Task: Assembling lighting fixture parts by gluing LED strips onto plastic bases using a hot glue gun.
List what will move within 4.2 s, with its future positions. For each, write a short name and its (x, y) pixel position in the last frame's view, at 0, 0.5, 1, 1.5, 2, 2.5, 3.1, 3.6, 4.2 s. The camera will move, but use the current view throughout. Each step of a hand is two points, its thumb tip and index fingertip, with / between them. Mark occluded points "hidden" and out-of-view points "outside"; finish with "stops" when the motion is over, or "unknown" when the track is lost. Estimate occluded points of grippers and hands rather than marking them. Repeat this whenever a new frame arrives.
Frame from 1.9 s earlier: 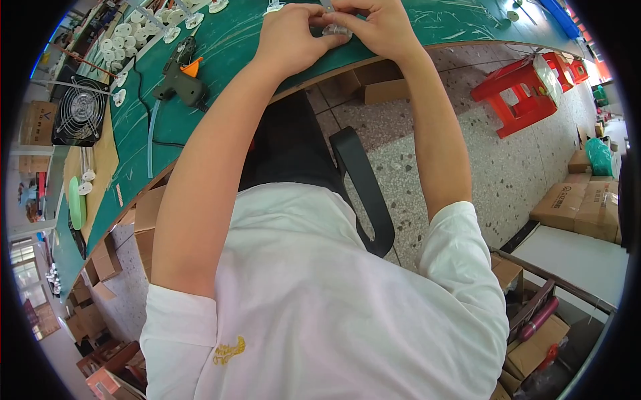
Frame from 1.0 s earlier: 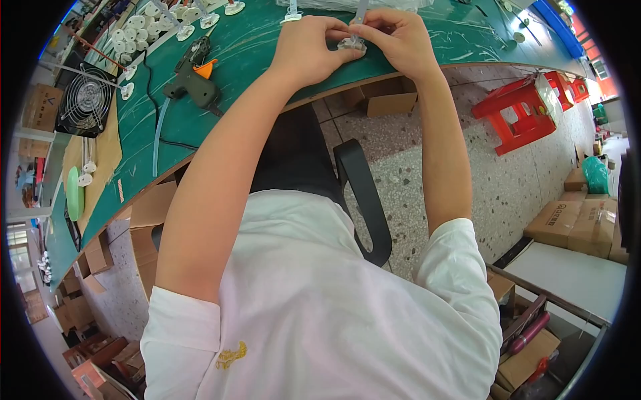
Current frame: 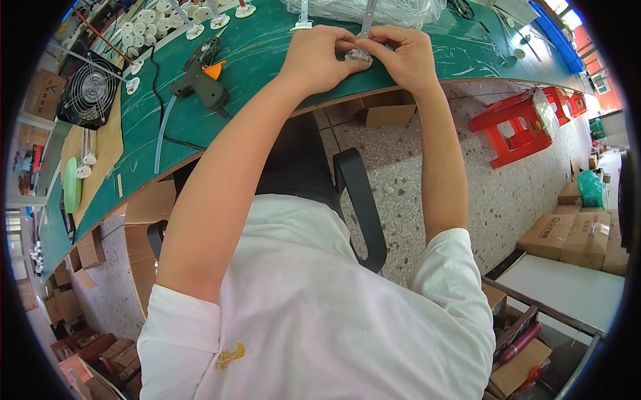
white LED strip with round plastic base: (369, 19) (370, 8) outside outside outside stops
left hand: (369, 67)/(358, 44) (367, 64)/(353, 42) (268, 139)/(257, 125) (133, 170)/(131, 168) (131, 166)/(131, 167) (127, 164)/(131, 169) (124, 164)/(128, 162) (126, 166)/(127, 162) (133, 179)/(130, 172)
right hand: (362, 43)/(364, 35) (360, 43)/(366, 36) (355, 19)/(363, 27) (343, 39)/(356, 42) outside outside outside outside outside

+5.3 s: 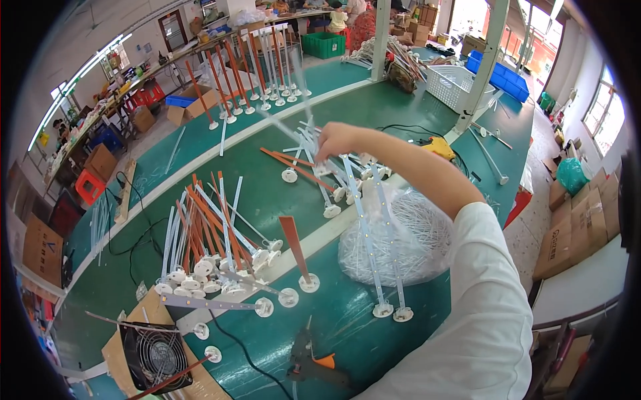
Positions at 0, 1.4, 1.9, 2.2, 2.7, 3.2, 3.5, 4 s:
bunch of white and orange LED strips with bases: (334, 163) (329, 167) (324, 165) (323, 164) (342, 121) (339, 140) (344, 143) (341, 127)
right hand: (321, 161)/(328, 158) (337, 160)/(348, 150) (318, 167)/(335, 163) (317, 189)/(333, 174) (335, 118)/(336, 122) (337, 159)/(347, 142) (349, 158)/(353, 148) (330, 123)/(333, 124)

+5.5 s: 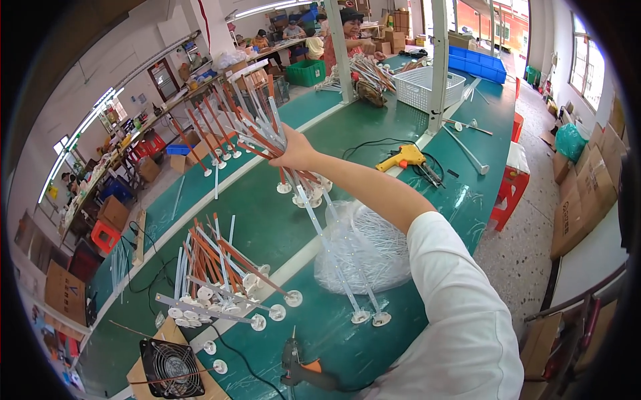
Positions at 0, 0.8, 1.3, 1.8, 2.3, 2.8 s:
bunch of white and orange LED strips with bases: (281, 152) (290, 161) (303, 143) (451, 127) (392, 246) (373, 259)
left hand: outside outside outside outside (401, 327)/(361, 278) (397, 323)/(386, 293)
right hand: (274, 161)/(276, 127) (280, 167)/(285, 156) (289, 141)/(293, 144) (461, 39)/(460, 53) (363, 242)/(387, 223) (350, 252)/(381, 199)

